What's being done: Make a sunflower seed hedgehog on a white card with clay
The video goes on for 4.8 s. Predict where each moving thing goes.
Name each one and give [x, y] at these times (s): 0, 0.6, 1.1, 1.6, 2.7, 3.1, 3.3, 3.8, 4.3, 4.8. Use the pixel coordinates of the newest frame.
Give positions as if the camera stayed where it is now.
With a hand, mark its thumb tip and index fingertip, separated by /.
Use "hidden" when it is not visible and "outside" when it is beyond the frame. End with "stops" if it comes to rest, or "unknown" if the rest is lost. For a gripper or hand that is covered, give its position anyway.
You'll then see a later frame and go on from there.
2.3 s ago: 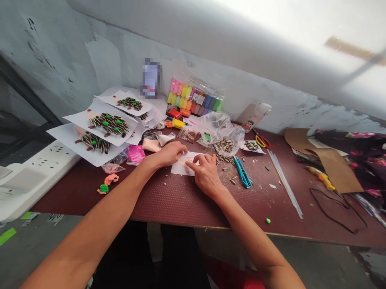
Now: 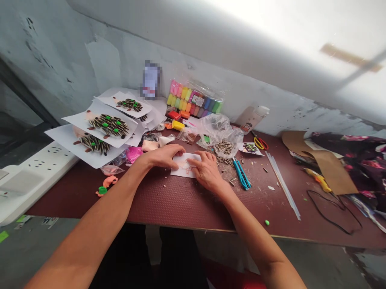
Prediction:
right hand: [194, 166]/[187, 162] [196, 166]/[186, 162] [197, 165]/[187, 159] [195, 166]/[185, 160] [194, 168]/[183, 166] [195, 169]/[184, 165] [194, 170]/[184, 166] [195, 168]/[185, 164] [191, 171]/[182, 168] [190, 171]/[181, 169]

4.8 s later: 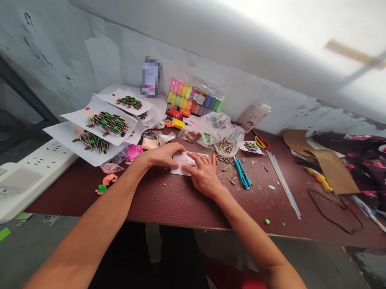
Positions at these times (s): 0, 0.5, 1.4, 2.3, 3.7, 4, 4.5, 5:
right hand: [190, 170]/[181, 168] [197, 168]/[188, 166] [200, 170]/[190, 166] [197, 171]/[184, 168] [203, 168]/[194, 167] [200, 170]/[191, 168] [206, 165]/[195, 161] [207, 169]/[197, 165]

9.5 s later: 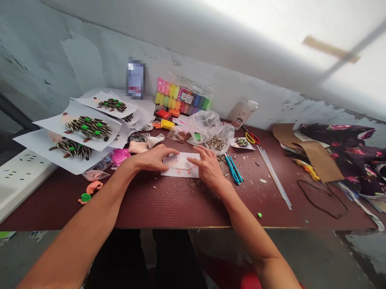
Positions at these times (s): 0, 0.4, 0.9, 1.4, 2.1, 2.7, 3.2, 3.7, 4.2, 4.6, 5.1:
right hand: [195, 163]/[186, 160] [194, 169]/[186, 164] [200, 165]/[189, 163] [199, 166]/[189, 162] [184, 160]/[181, 156] [187, 161]/[179, 155] [187, 162]/[175, 159] [189, 162]/[177, 157] [195, 162]/[184, 156] [192, 165]/[182, 157] [197, 161]/[186, 154]

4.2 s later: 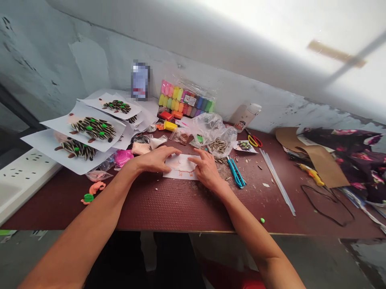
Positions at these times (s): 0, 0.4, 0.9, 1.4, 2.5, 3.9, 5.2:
right hand: [197, 165]/[186, 158] [194, 167]/[184, 159] [200, 163]/[188, 156] [202, 164]/[191, 158] [189, 168]/[177, 164] [189, 170]/[176, 163] [185, 173]/[173, 169]

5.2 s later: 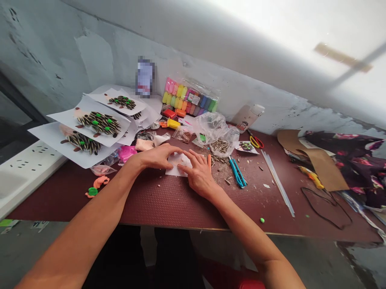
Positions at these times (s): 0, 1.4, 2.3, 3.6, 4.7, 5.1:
small packet of white clay: [161, 139] [161, 139] [161, 139] [161, 139] [165, 136] [169, 134]
left hand: [170, 165]/[183, 153] [169, 166]/[183, 153] [168, 164]/[182, 153] [171, 168]/[183, 152] [170, 138]/[174, 132] [170, 139]/[171, 128]
right hand: [187, 171]/[175, 167] [190, 165]/[180, 160] [199, 173]/[186, 164] [200, 170]/[189, 163] [202, 156]/[190, 146] [202, 155]/[192, 146]

